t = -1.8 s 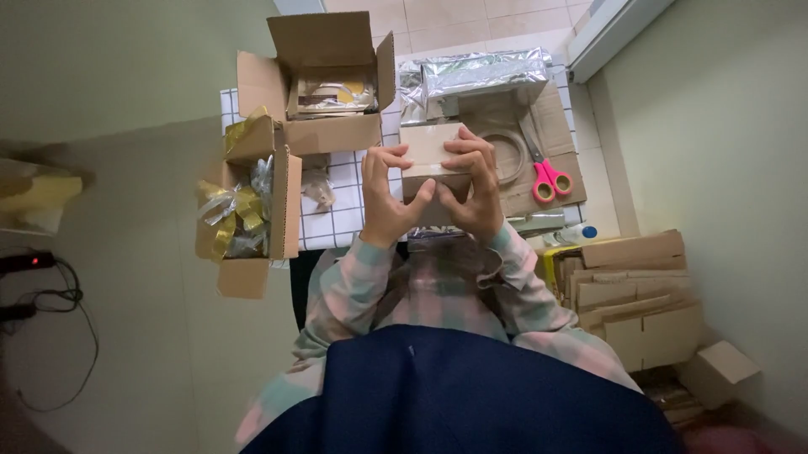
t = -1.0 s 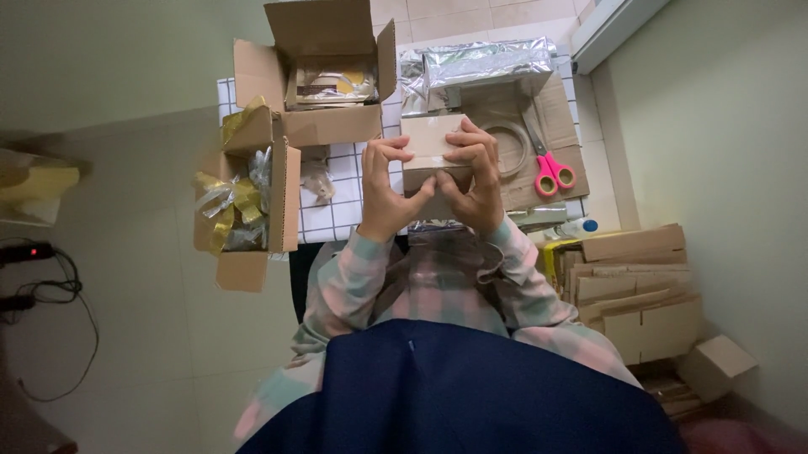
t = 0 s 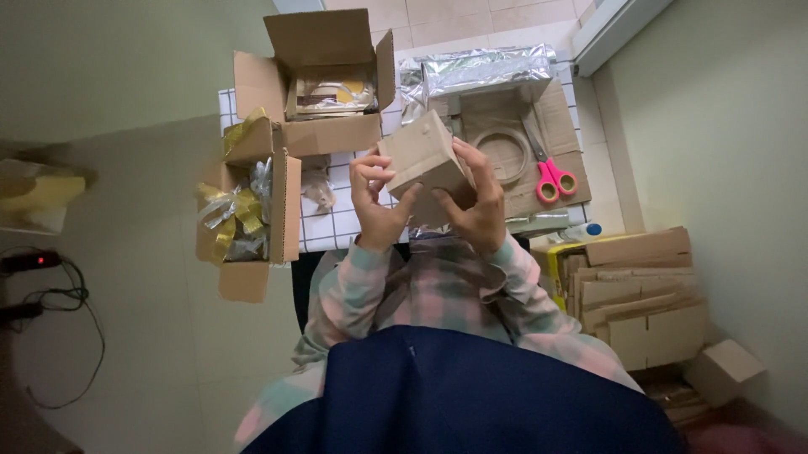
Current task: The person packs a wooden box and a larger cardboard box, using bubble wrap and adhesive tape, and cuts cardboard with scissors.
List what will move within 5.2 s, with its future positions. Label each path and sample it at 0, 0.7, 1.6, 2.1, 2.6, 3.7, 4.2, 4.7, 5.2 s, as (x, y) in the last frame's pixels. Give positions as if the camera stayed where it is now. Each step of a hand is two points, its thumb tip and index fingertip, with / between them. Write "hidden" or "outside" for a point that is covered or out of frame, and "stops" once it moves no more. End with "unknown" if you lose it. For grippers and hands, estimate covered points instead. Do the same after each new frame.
small taped cardboard box: (428, 164) (428, 164) (436, 193) (433, 183) (438, 173) (432, 169) stops
left hand: (420, 185)/(391, 177) (387, 182)/(364, 182) (443, 243)/(421, 150) (443, 213)/(391, 138) (447, 210)/(397, 137) (433, 198)/(414, 163) stops
right hand: (433, 189)/(455, 144) (431, 204)/(473, 142) (454, 227)/(420, 161) (430, 202)/(447, 136) (435, 199)/(448, 152) (433, 192)/(440, 166) (433, 188)/(441, 166) (434, 186)/(441, 166) (437, 183)/(443, 167)

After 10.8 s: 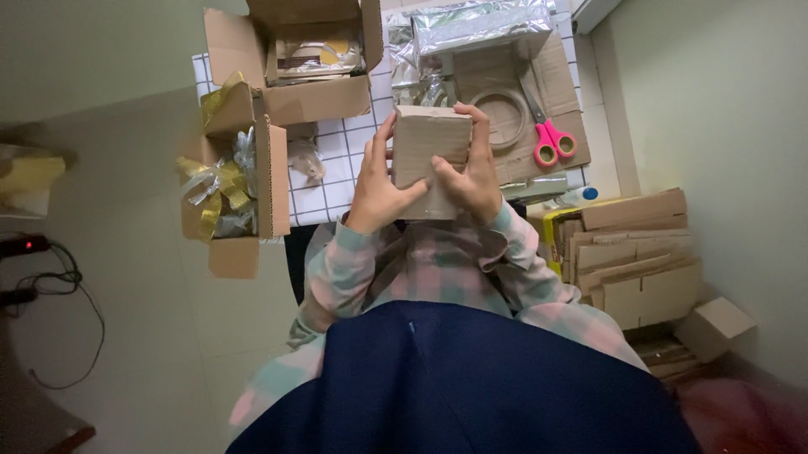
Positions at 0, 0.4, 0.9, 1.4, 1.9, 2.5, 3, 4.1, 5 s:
small taped cardboard box: (431, 160) (423, 158) (425, 158) (428, 159) (431, 157) (431, 140) (421, 137) (421, 137) (422, 144)
left hand: (426, 187)/(392, 113) (421, 179)/(383, 112) (422, 172)/(387, 112) (422, 178)/(390, 115) (428, 181)/(396, 113) (425, 187)/(396, 111) (423, 173)/(389, 121) (422, 167)/(391, 127) (424, 173)/(391, 138)
right hand: (433, 161)/(457, 107) (427, 177)/(454, 97) (424, 172)/(452, 99) (431, 161)/(460, 110) (443, 154)/(468, 117) (434, 163)/(459, 129) (422, 169)/(442, 138) (424, 164)/(443, 140) (430, 165)/(448, 121)

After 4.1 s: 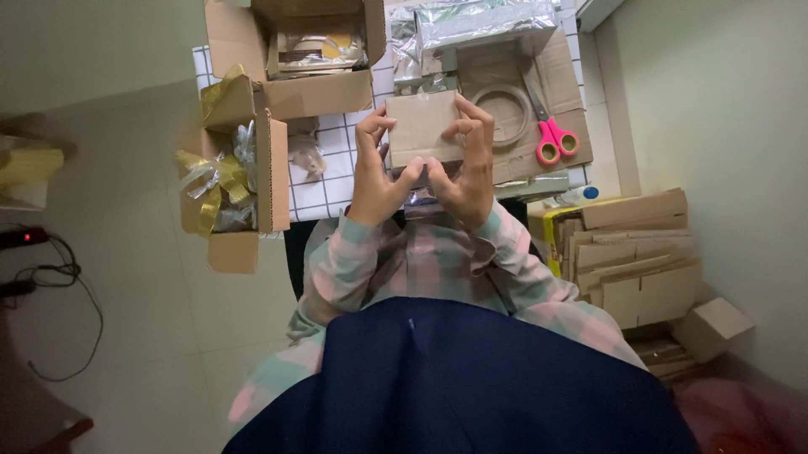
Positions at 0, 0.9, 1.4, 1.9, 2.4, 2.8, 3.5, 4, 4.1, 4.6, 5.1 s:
left hand: (424, 163)/(393, 123) (426, 169)/(393, 134) (425, 168)/(389, 139) stops
right hand: (426, 160)/(445, 136) (431, 161)/(450, 117) (423, 172)/(459, 94) (431, 170)/(459, 93) (426, 169)/(429, 166) (420, 173)/(418, 167) (417, 174)/(429, 163) (418, 175)/(436, 161) (419, 176)/(437, 163) (422, 176)/(434, 156) (427, 176)/(427, 145)

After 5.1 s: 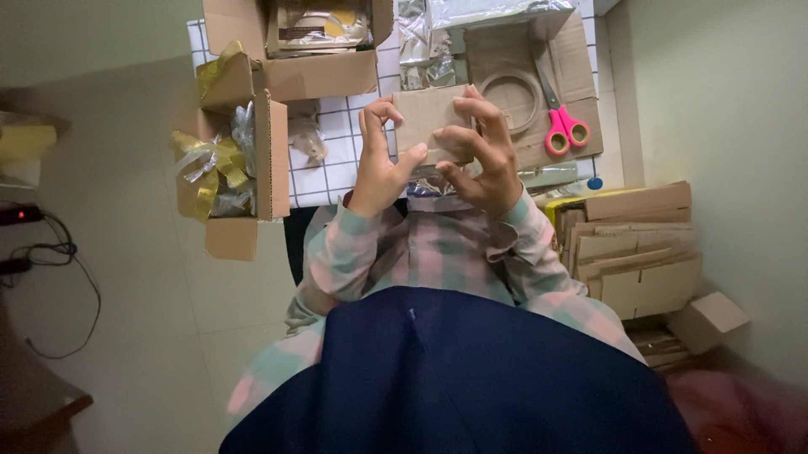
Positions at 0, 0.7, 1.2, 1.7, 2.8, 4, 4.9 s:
left hand: (423, 147)/(395, 127) (422, 147)/(397, 127) (425, 150)/(397, 121) (433, 153)/(403, 100) (437, 150)/(415, 133) (431, 154)/(414, 132) (440, 165)/(412, 113)
right hand: (437, 167)/(438, 134) (433, 164)/(432, 142) (436, 162)/(434, 135) (438, 153)/(472, 87) (443, 145)/(460, 121) (440, 155)/(456, 131) (443, 159)/(453, 144)

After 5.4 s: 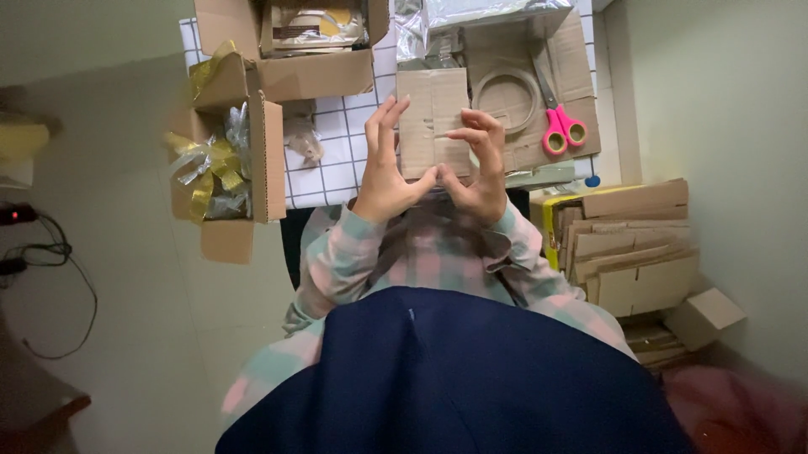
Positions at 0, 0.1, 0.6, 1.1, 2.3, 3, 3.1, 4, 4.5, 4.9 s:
small taped cardboard box: (433, 124) (433, 124) (433, 122) (433, 122) (428, 114) (428, 113) (428, 112) (427, 120) (424, 101) (429, 103)
left hand: (437, 171)/(408, 101) (439, 174)/(409, 100) (440, 170)/(410, 100) (429, 156)/(404, 92) (426, 136)/(392, 60) (427, 125)/(400, 54) (428, 123)/(400, 55) (424, 110)/(397, 56) (422, 121)/(404, 84) (425, 135)/(406, 117)
right hand: (438, 163)/(448, 135) (436, 167)/(448, 133) (439, 164)/(446, 131) (439, 166)/(445, 131) (430, 147)/(461, 68) (431, 121)/(472, 26) (430, 121)/(471, 26) (432, 111)/(453, 47) (425, 122)/(455, 89) (433, 133)/(456, 122)

